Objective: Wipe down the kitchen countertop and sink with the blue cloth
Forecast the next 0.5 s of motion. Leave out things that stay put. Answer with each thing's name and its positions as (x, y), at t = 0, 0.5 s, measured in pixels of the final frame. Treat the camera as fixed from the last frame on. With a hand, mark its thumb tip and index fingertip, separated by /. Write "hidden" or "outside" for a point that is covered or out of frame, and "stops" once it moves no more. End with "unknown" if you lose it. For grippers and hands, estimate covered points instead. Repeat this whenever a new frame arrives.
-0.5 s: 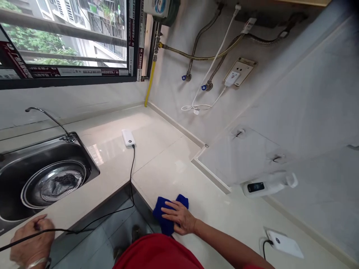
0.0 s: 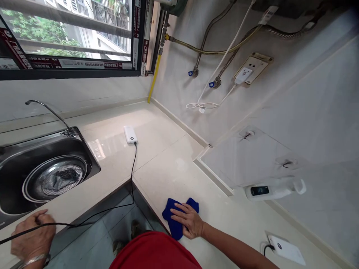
blue cloth: (179, 217) (155, 180)
right hand: (185, 228)/(170, 217) (155, 189)/(145, 180)

